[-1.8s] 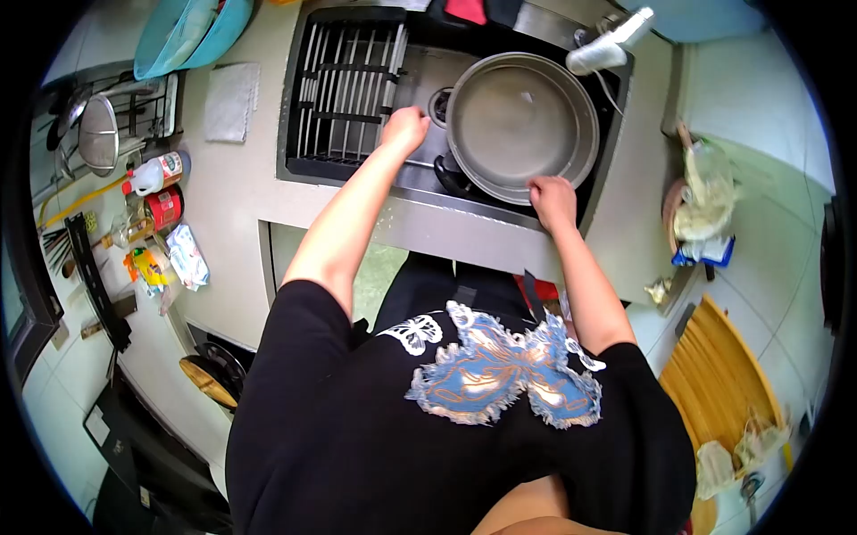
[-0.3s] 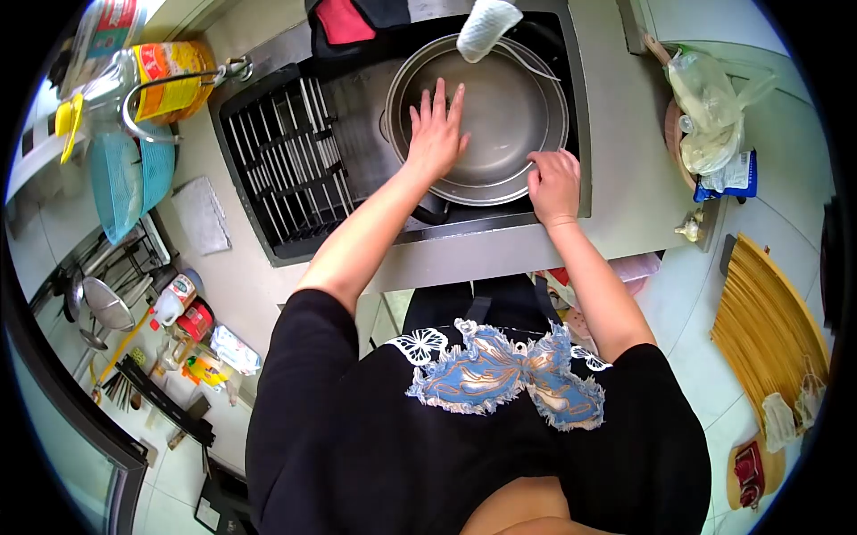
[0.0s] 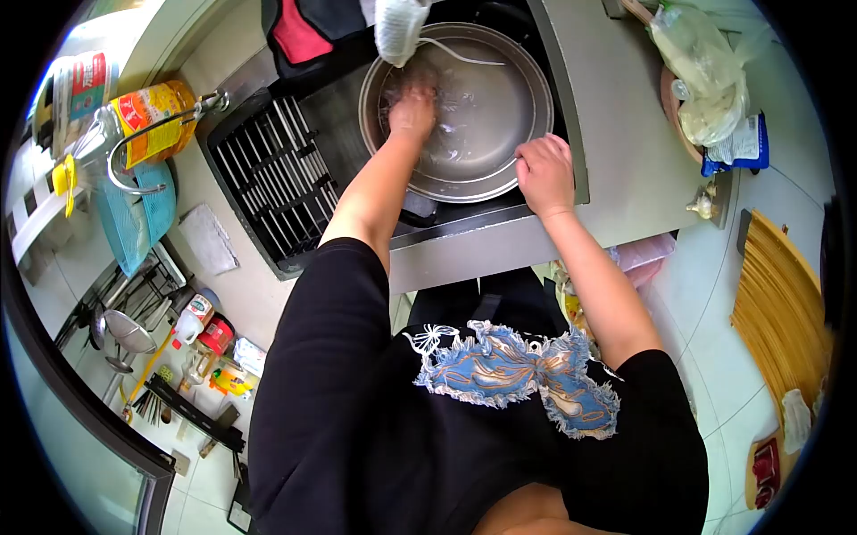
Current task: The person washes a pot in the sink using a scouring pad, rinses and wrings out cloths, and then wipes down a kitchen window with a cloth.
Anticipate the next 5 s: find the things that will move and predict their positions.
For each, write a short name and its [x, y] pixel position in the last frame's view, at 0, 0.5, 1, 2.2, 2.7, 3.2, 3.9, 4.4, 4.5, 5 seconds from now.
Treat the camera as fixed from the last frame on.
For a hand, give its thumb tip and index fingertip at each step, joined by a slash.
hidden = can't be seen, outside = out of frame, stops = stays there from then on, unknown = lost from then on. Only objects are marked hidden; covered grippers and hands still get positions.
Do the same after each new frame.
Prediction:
steel wool scouring pad: hidden [456, 124] [439, 113] [438, 95] [432, 105] [427, 114] [401, 129] [408, 144] [404, 146] [400, 157]
left hand: [439, 116]/[437, 95] [460, 129]/[451, 109] [446, 127]/[417, 94] [433, 96]/[429, 84] [444, 107]/[433, 85] [423, 103]/[415, 98] [396, 122]/[400, 102] [405, 144]/[393, 124] [403, 147]/[392, 127] [401, 160]/[395, 138]
right hand: [524, 162]/[524, 159] [524, 163]/[525, 161] [522, 162]/[522, 160] [521, 163]/[522, 160] [519, 163]/[519, 161] [515, 162]/[517, 161] [514, 156]/[515, 155] [447, 168]/[446, 159] [442, 170]/[441, 161] [435, 175]/[432, 166]

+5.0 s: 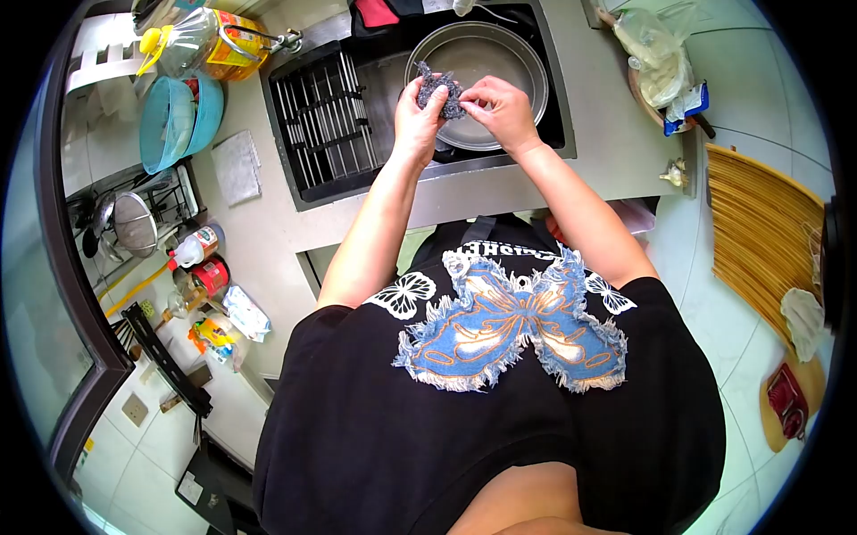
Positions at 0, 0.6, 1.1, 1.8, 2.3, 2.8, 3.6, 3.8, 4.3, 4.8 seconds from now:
steel wool scouring pad: [441, 92] [421, 98] [423, 102] [420, 91] [465, 110] stops
purple plastic trash bag: [633, 213] [633, 213] [633, 213] [633, 213] [642, 228] [657, 239] [655, 241] [677, 244] [674, 246] [669, 241]
left hand: [443, 88]/[439, 77] [425, 92]/[419, 80] [435, 92]/[431, 82] [438, 86]/[433, 74] [496, 100]/[498, 80] [632, 211]/[639, 210] [617, 213]/[631, 194] [621, 217]/[632, 209] [658, 199]/[659, 195] [673, 203]/[676, 199]
right hand: [466, 105]/[465, 98] [506, 104]/[500, 100] [656, 201]/[649, 204] [622, 209]/[623, 203] [622, 222]/[624, 214] [631, 205]/[632, 199] [632, 210]/[633, 207] [634, 224]/[637, 220] [653, 234]/[665, 233] [666, 223]/[665, 221]

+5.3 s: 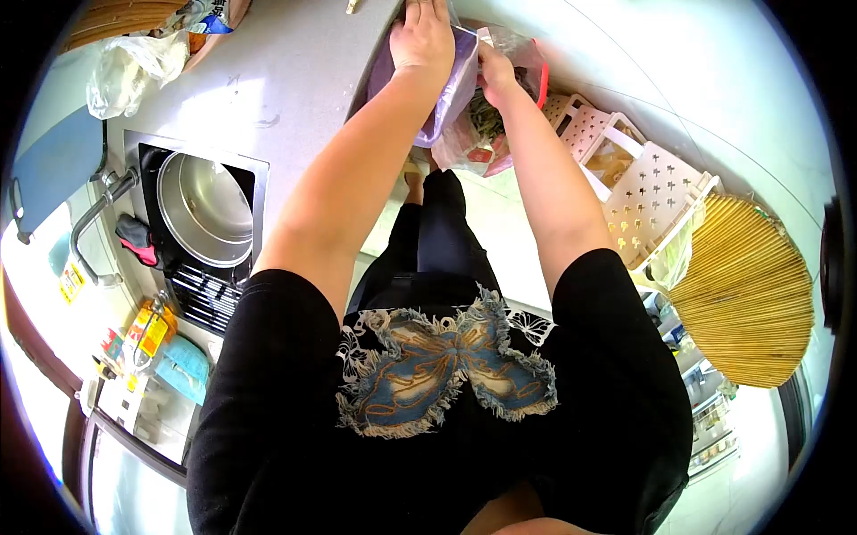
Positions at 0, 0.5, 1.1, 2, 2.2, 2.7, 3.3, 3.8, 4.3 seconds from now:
purple plastic trash bag: [442, 91] [426, 89] [424, 86] [401, 94] [403, 92] [385, 93] [404, 85] stops
left hand: [437, 22]/outside [424, 21]/outside [394, 57]/[398, 37] [370, 137]/[369, 142] [366, 148]/[365, 147] [366, 138]/[363, 149] [349, 139]/[352, 133] [346, 139]/[348, 134] [365, 134]/[365, 131]
right hand: [473, 41]/[462, 42] [470, 49]/[458, 50] [460, 154]/[455, 146] [436, 30]/[420, 12] [437, 18]/[434, 6] [431, 26]/outside outside outside outside

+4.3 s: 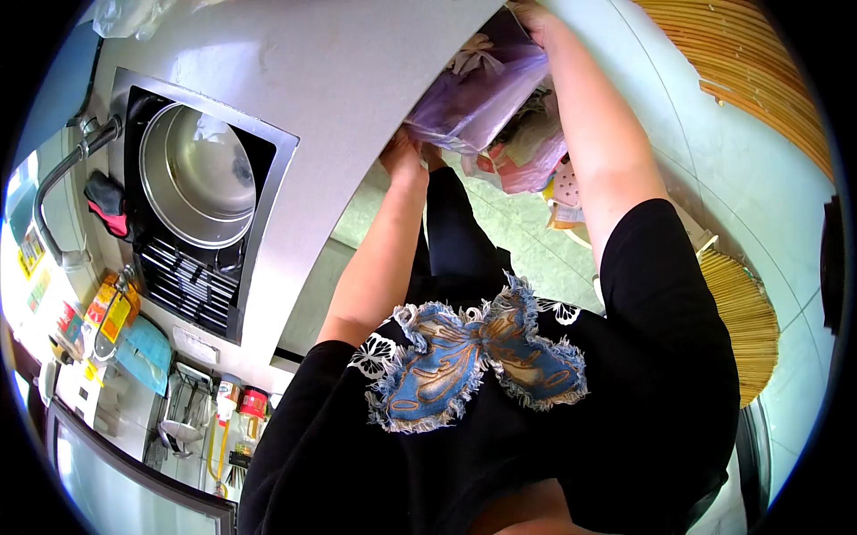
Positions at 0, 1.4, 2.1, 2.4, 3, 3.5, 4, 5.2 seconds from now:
steel wool scouring pad: [242, 169] [242, 169] [242, 169] [242, 169] [218, 174] [198, 181] [218, 140] [203, 185]
purple plastic trash bag: [475, 88] [244, 299] stops
left hand: [396, 122]/[395, 118] [400, 184]/[399, 186] [219, 292]/[217, 287] [210, 309]/[207, 305] [220, 328]/[219, 323] [211, 320]/[206, 316] [211, 300]/[206, 297] [235, 287]/[229, 287]
right hand: outside [537, 111]/[536, 111] [299, 186]/[301, 179] [222, 183]/[211, 166] [218, 174]/[224, 159] [195, 176]/[197, 163] [228, 142]/[220, 135] [219, 178]/[189, 162]

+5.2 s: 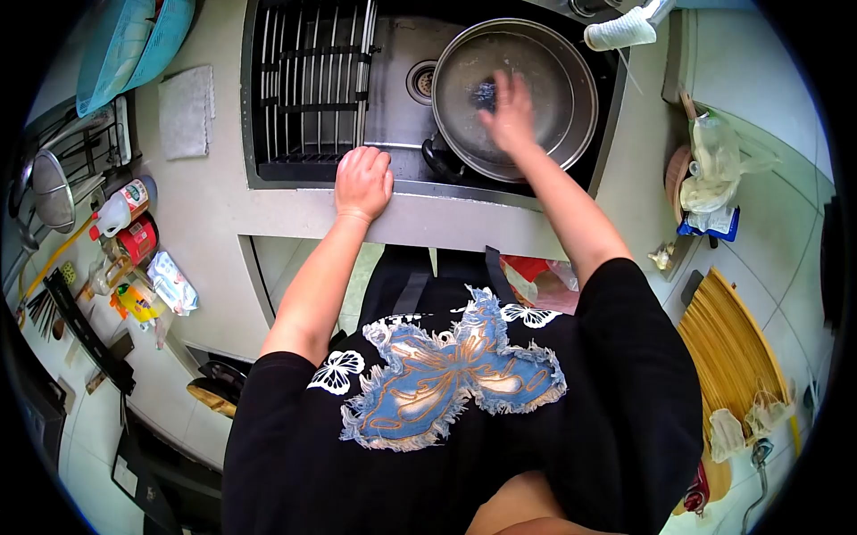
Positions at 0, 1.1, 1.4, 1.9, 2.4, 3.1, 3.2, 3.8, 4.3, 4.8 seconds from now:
large steel pot with black handles: [516, 100] [516, 100] [516, 100] [516, 100] [516, 100] [515, 98] [514, 99] [500, 98] [489, 99] [501, 98]
steel wool scouring pad: [487, 95] [532, 111] [526, 104] [538, 136] [603, 72] [601, 53] [605, 55] [620, 78] [583, 58] [558, 1]
left hand: [388, 171]/[385, 164] [388, 170]/[382, 167] [385, 169]/[381, 165] [386, 169]/[380, 167] [389, 169]/[381, 166] [435, 132]/[442, 147] [430, 132]/[440, 143] [396, 114]/[405, 124] [399, 117]/[405, 123] [413, 134]/[419, 137]
right hand: [489, 108]/[507, 73] [541, 98]/[522, 83] [531, 112]/[525, 90] [540, 142]/[534, 119] [595, 77]/[621, 50] [593, 60]/[606, 55] [600, 64]/[608, 65] [626, 72]/[611, 62] [598, 39]/[557, 5] outside

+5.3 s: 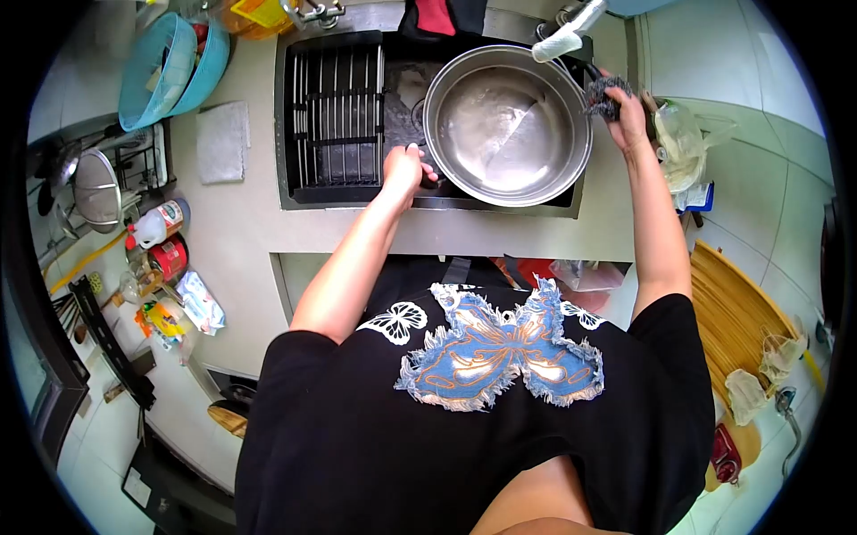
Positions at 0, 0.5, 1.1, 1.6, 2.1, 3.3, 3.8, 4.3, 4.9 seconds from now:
large steel pot with black handles: [508, 126] [510, 125] [480, 138] [440, 141] [508, 131] [545, 141] stops
steel wool scouring pad: [607, 98] [591, 132] [511, 156] [446, 172] [516, 153] [559, 143] [468, 164] [368, 162] hidden
chrome faucet with white cloth-wrapped spout: [584, 20] [584, 20] [584, 20] [584, 20] [584, 20] [584, 20] [584, 20] [635, 50] [641, 61]
left hand: [413, 147]/[422, 157] [392, 92]/[406, 90] outside/[511, 5] [557, 1]/[542, 6] outside [489, 159]/[477, 136] [462, 168]/[455, 149] [368, 172]/[353, 162] [395, 156]/[384, 136]
right hand: [608, 90]/[597, 73] [590, 122]/[592, 108] [515, 145]/[512, 148] [437, 156]/[432, 163] [527, 146]/[530, 145] [552, 151]/[564, 135] [587, 41]/[595, 34] [611, 35]/[614, 33] [626, 47]/[624, 44]

